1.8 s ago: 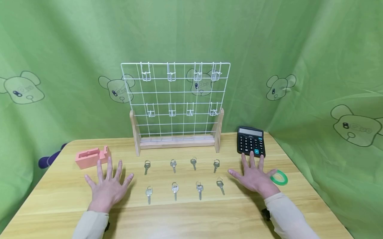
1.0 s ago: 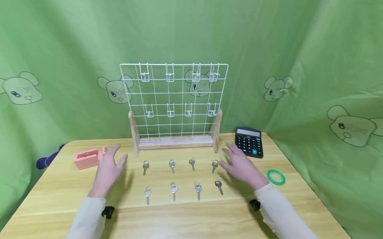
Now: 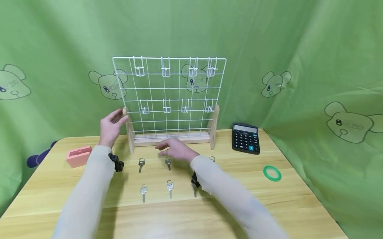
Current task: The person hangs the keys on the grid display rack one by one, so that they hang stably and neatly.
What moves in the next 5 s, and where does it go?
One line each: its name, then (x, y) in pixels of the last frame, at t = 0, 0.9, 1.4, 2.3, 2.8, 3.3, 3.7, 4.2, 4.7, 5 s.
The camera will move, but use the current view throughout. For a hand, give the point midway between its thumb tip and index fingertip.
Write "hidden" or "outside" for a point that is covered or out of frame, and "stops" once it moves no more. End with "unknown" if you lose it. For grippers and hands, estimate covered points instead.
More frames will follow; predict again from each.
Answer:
metal key with ring: (141, 164) (141, 164) (142, 167) (145, 159) (147, 155) (144, 148) (146, 142) (149, 133) (149, 122) (146, 114)
right hand: (167, 151) (153, 158) (155, 159) (155, 151) (156, 147) (155, 141) (157, 136) (159, 127) (158, 115) (156, 107)

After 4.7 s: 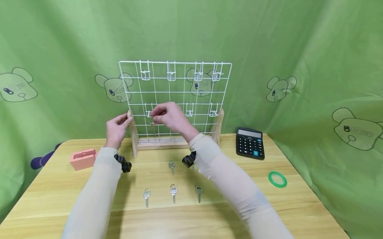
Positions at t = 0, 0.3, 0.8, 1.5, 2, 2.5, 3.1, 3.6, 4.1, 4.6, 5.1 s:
metal key with ring: (153, 125) (151, 118) (149, 103) (146, 81) stops
right hand: (162, 118) (161, 110) (159, 95) (157, 71) (157, 74) (159, 80) (179, 125) (183, 151) (182, 159) (179, 162) (180, 164)

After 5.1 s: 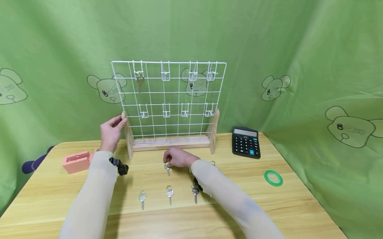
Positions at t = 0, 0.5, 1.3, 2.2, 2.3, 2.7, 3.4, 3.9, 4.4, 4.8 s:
metal key with ring: (168, 168) (167, 170) (168, 165) (169, 153) (168, 152) (168, 145) (168, 128) (168, 118) (167, 100) (167, 85)
right hand: (176, 164) (177, 163) (177, 157) (179, 146) (179, 145) (179, 139) (178, 121) (179, 110) (179, 91) (180, 77)

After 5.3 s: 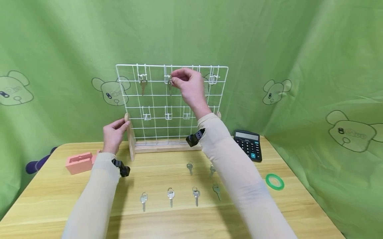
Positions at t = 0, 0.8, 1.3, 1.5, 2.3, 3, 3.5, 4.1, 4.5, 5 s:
right hand: (181, 78) (183, 83) (191, 105) (196, 115) (201, 152) (199, 161) (199, 163) (199, 163) (200, 161) (199, 159)

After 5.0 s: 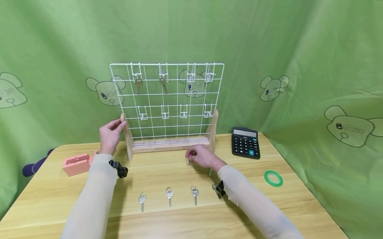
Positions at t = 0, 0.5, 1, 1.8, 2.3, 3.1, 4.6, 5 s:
metal key with ring: (188, 164) (187, 156) (188, 147) (191, 128) (192, 108) (195, 87) (191, 84) (191, 84)
right hand: (197, 157) (197, 149) (199, 141) (202, 120) (204, 102) (208, 77) (207, 104) (209, 120)

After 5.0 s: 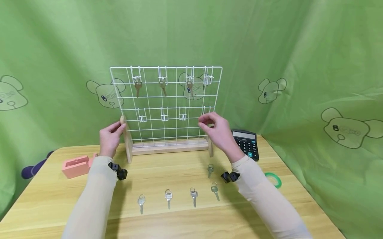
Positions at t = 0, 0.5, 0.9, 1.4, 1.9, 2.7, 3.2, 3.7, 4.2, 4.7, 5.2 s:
metal key with ring: (211, 170) (211, 170) (211, 170) (211, 170) (210, 171) (212, 172) (211, 172) (209, 162) (207, 150) (207, 137) (208, 125)
right hand: (208, 122) (214, 140) (218, 152) (220, 161) (219, 164) (220, 164) (222, 163) (220, 156) (219, 142) (219, 131) (219, 117)

